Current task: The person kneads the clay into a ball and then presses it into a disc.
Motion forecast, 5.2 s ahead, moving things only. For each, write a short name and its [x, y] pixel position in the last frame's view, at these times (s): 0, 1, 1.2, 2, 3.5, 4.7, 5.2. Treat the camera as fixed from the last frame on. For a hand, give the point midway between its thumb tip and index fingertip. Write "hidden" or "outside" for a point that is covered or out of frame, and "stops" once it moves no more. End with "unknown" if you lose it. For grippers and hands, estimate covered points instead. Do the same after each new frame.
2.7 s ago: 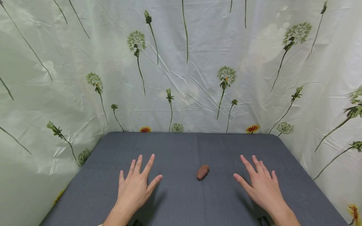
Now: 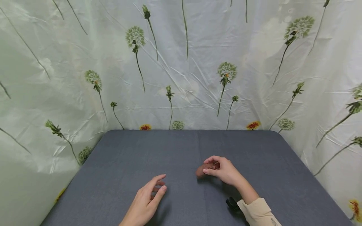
lump of brown clay: [204, 170] [203, 169] [202, 169] [202, 173] [203, 184] [201, 176] [183, 172]
left hand: [165, 182] [196, 168] [197, 169] [204, 173] [197, 169] [195, 164] [176, 149]
right hand: [202, 169] [205, 167] [206, 166] [211, 160] [202, 153] [201, 143] [183, 155]

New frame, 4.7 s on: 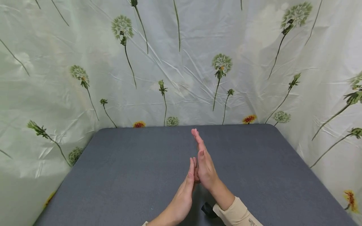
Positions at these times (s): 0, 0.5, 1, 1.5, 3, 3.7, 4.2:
lump of brown clay: [197, 175] [178, 172] [193, 174] [188, 175] [181, 169] [175, 171] [193, 173]
left hand: [190, 163] [170, 147] [185, 158] [180, 155] [170, 146] [164, 143] [184, 157]
right hand: [196, 140] [177, 154] [190, 144] [185, 146] [189, 146] [177, 153] [191, 141]

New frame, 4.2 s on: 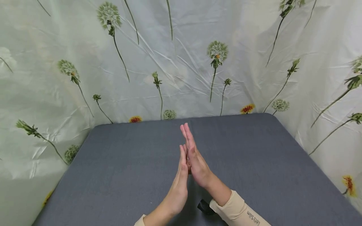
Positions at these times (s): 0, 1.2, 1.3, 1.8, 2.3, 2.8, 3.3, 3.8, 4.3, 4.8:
lump of brown clay: [189, 168] [187, 167] [185, 167] [171, 167] [186, 163] [171, 164] [189, 162] [171, 165] [186, 162] [168, 164]
left hand: [179, 151] [178, 150] [175, 150] [160, 139] [177, 147] [158, 138] [178, 151] [161, 139] [175, 147] [157, 137]
right hand: [186, 135] [182, 137] [181, 138] [168, 152] [185, 136] [172, 148] [186, 136] [171, 148] [183, 138] [169, 153]

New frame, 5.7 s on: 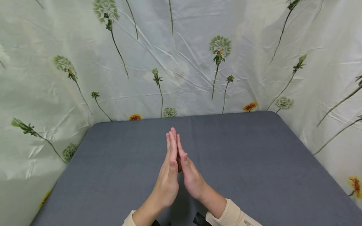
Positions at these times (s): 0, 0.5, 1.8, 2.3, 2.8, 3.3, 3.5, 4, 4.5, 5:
lump of brown clay: [179, 165] [174, 167] hidden [188, 166] [171, 167] [185, 168] [180, 170] [174, 166] [175, 171] [174, 170]
left hand: [170, 143] [168, 140] [171, 144] [178, 153] [160, 141] [175, 152] [170, 149] [168, 143] stops
right hand: [178, 143] [173, 150] [177, 150] [188, 136] [172, 152] [184, 141] [178, 145] [171, 153] [174, 149] [173, 153]

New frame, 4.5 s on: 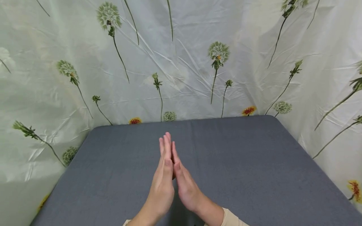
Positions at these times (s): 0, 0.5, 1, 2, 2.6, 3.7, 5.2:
lump of brown clay: [174, 173] [173, 171] [176, 170] [180, 167] hidden hidden [186, 168]
left hand: [166, 146] [167, 145] [175, 151] [172, 150] [173, 147] [172, 149] [172, 153]
right hand: [173, 150] [172, 153] [178, 145] [178, 146] [180, 147] [176, 149] [182, 141]

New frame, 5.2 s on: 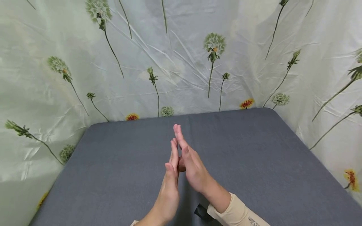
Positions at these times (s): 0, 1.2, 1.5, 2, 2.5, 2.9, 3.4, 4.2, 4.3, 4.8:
lump of brown clay: [182, 164] [171, 151] [176, 152] [174, 154] [173, 151] [180, 152] [173, 154] [174, 164] [174, 163] [174, 159]
left hand: [168, 150] [155, 123] [165, 132] [159, 127] [163, 125] [169, 138] [163, 126] [166, 135] [169, 139] [162, 132]
right hand: [178, 137] [173, 137] [175, 130] [177, 138] [174, 137] [177, 127] [175, 145] [171, 149] [173, 143] [175, 149]

